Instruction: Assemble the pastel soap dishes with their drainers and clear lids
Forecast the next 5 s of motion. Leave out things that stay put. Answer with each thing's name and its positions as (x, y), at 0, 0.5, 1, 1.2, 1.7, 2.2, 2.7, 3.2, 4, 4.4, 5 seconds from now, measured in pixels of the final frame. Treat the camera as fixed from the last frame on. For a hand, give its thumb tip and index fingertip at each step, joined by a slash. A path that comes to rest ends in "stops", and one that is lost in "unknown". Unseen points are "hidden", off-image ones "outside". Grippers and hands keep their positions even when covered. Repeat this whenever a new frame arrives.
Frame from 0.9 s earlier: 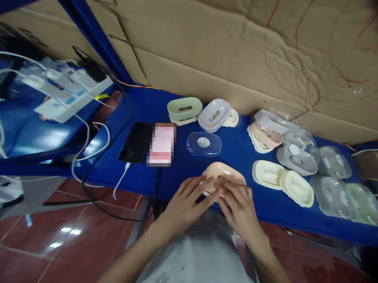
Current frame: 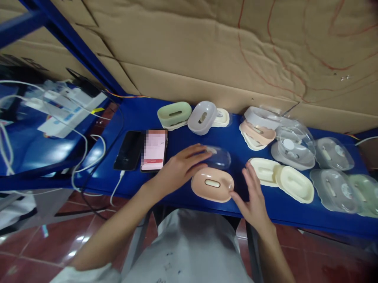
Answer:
pink soap dish: (212, 185) (213, 186) (213, 183) (218, 170) (226, 141) stops
clear lid with sticker: (215, 156) (213, 182) (212, 181) (218, 167) (227, 139) stops
green soap dish: (174, 114) (174, 114) (174, 114) (174, 114) (174, 114) (174, 114) (191, 159) (194, 169) (201, 176) (200, 176) (187, 182)
cream drainer tray: (177, 126) (177, 126) (177, 126) (177, 126) (177, 126) (177, 126) (177, 126) (183, 119) (195, 190) (197, 175) hidden
grey soap dish: (202, 117) (202, 117) (202, 117) (202, 117) (197, 133) (201, 176) (230, 175) (236, 171) (236, 171) (236, 171) (207, 177)
left hand: (204, 166)/(213, 154) (204, 200)/(212, 189) (205, 197)/(210, 189) (208, 179)/(215, 166) (196, 150)/(197, 146) (177, 139)/(181, 131) (186, 171)/(191, 167) (178, 133)/(182, 128) (181, 192)/(193, 184) (186, 192)/(195, 186) (194, 195)/(195, 176)
right hand: (230, 192)/(240, 171) (223, 203)/(218, 188) (221, 201)/(217, 185) (225, 183)/(223, 167) (219, 186)/(216, 171) (211, 192)/(203, 185) (230, 192)/(228, 182) (209, 188)/(202, 178) (211, 195)/(204, 187) (212, 194)/(204, 184) (218, 197)/(208, 187)

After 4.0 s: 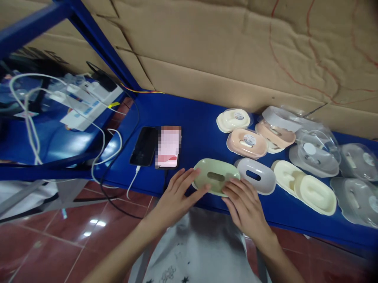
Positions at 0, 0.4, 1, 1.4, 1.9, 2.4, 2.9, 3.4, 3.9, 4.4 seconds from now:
green soap dish: (216, 177) (213, 176) (202, 182) (217, 183) (210, 189) (221, 201) (218, 188) (216, 189) (215, 192) (215, 192)
cream drainer tray: (214, 192) (213, 176) hidden hidden hidden hidden hidden hidden hidden hidden
grey soap dish: (255, 175) (255, 175) (224, 179) (239, 169) (229, 163) stops
clear lid with sticker: (236, 117) (236, 117) (236, 117) (236, 117) (236, 117) (231, 113) (237, 191) (220, 186) (219, 189) (218, 190)
left hand: (195, 191)/(209, 185) (200, 192)/(209, 186) (208, 195)/(212, 177) (207, 196)/(214, 183) (199, 203)/(204, 201) (213, 218)/(216, 214) (208, 202)/(212, 195) (205, 201)/(206, 180) stops
right hand: (226, 197)/(220, 189) (226, 196)/(218, 185) (233, 199)/(224, 189) (245, 191)/(238, 179) (248, 160)/(239, 149) (233, 129)/(220, 109) (227, 209)/(231, 167) (212, 205)/(211, 179) (210, 207)/(206, 182) (213, 208)/(209, 190)

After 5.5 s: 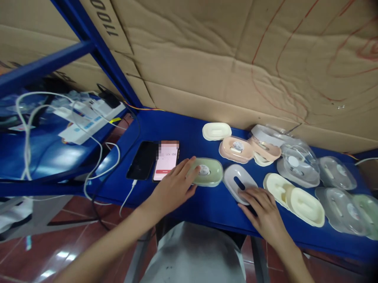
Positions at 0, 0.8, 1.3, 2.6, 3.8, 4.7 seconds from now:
green soap dish: (206, 172) (199, 124) stops
grey soap dish: (239, 183) (241, 186) (261, 183) (222, 189) (222, 189) (221, 192)
clear lid with sticker: (205, 170) (198, 120) stops
cream drainer tray: (217, 131) (220, 129) (230, 150) (223, 188) (223, 188) hidden
clear lid with sticker: (298, 158) (298, 158) (298, 158) (298, 158) (237, 221) (221, 190)
left hand: (192, 182)/(200, 167) (215, 138)/(218, 137) (222, 163)/(228, 159) (207, 159)/(212, 147) (223, 229)/(236, 217) (213, 210)/(216, 191)
right hand: (242, 204)/(239, 195) (245, 208)/(243, 196) (264, 204)/(264, 195) (270, 208)/(271, 192) (245, 188)/(235, 188) (228, 208)/(221, 193)

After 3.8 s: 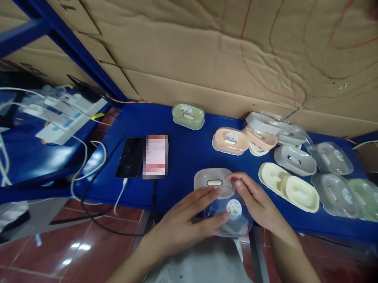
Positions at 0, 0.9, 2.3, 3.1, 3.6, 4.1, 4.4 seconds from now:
pink soap dish: (230, 141) (230, 141) (230, 141) (226, 131) (225, 128) stops
clear lid with sticker: (231, 138) (231, 138) (231, 138) (226, 127) (225, 124) stops
grey soap dish: (214, 182) (213, 186) (214, 191) (192, 137) (187, 136) stops
clear lid with sticker: (229, 214) (214, 183) (214, 188) (191, 133) (186, 132) stops
cream drainer tray: (302, 193) (302, 193) (302, 193) (302, 193) (302, 190) (264, 188) (251, 186)
left hand: (213, 224)/(225, 213) (206, 204)/(208, 185) (205, 206)/(209, 188) (189, 150)/(186, 132) (201, 164)/(202, 147) (241, 202)/(251, 185) (232, 213)/(234, 197)
right hand: (237, 182)/(227, 181) (222, 201)/(213, 187) (225, 202)/(211, 199) (228, 157)/(227, 139) (277, 188)/(280, 174) (254, 200)/(251, 183) (293, 185)/(294, 171)

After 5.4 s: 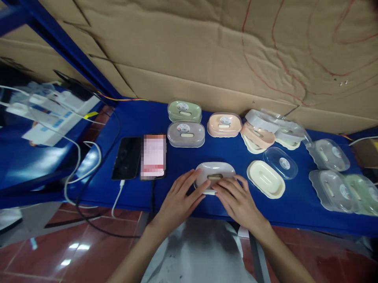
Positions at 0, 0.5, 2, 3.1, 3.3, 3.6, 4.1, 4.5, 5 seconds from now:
cream drainer tray: (210, 192) (213, 179) hidden hidden hidden hidden hidden hidden hidden
cream drainer tray: (266, 179) (266, 179) (266, 179) (266, 178) (264, 178) (244, 174) (236, 180) (224, 185) (221, 182)
grey soap dish: (215, 175) (214, 177) (219, 182) (192, 130) (181, 113) stops
clear lid with sticker: (281, 163) (281, 163) (219, 180) (194, 126) (183, 108) stops
pink soap dish: (258, 136) (258, 136) (258, 136) (258, 136) (258, 136) (258, 136) (264, 138) (241, 167) (222, 184)
left hand: (200, 193)/(209, 183) (201, 193)/(209, 188) (211, 195)/(208, 164) (189, 147)/(177, 115) (183, 126)/(168, 98) (185, 130)/(173, 102) (222, 190)/(226, 186) (208, 197)/(215, 188) (209, 197)/(218, 190)
right hand: (221, 194)/(211, 186) (222, 197)/(210, 188) (223, 198)/(221, 178) (264, 191)/(275, 173) (263, 194)/(269, 177) (257, 173)/(257, 157) (270, 151)/(271, 144) (252, 189)/(249, 181) (235, 203)/(226, 194)

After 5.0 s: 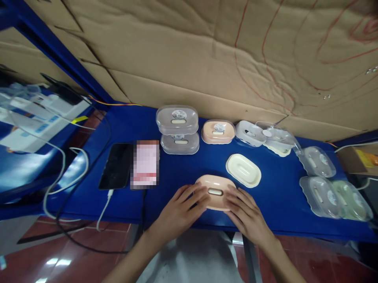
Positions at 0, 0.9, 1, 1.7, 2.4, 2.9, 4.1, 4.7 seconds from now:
cream drainer tray: (215, 191) (208, 191) (207, 191) hidden hidden hidden hidden hidden
pink soap dish: (216, 192) (209, 190) (208, 190) (211, 192) (209, 191) (234, 140) (220, 126) (220, 126)
cream drainer tray: (243, 170) (243, 170) (243, 170) (243, 170) (243, 170) (243, 170) (212, 184) (207, 199)
clear lid with sticker: (270, 132) (273, 136) (276, 140) (211, 187) (209, 188) (236, 136) (221, 120) (221, 120)
grey soap dish: (250, 134) (250, 134) (250, 134) (250, 134) (250, 134) (250, 134) (250, 132) (211, 183)
left hand: (203, 207)/(211, 199) (202, 205)/(207, 199) (202, 206)/(207, 197) (202, 207)/(199, 194) (200, 205)/(199, 194) (199, 200)/(199, 182) (196, 203)/(206, 199) (193, 198)/(199, 183)
right hand: (229, 212)/(220, 203) (263, 140)/(263, 136) (265, 147)/(266, 143) (225, 206)/(242, 177) (220, 203)/(216, 189) (238, 158)/(244, 139) (254, 142)/(253, 136) (220, 200)/(213, 194)

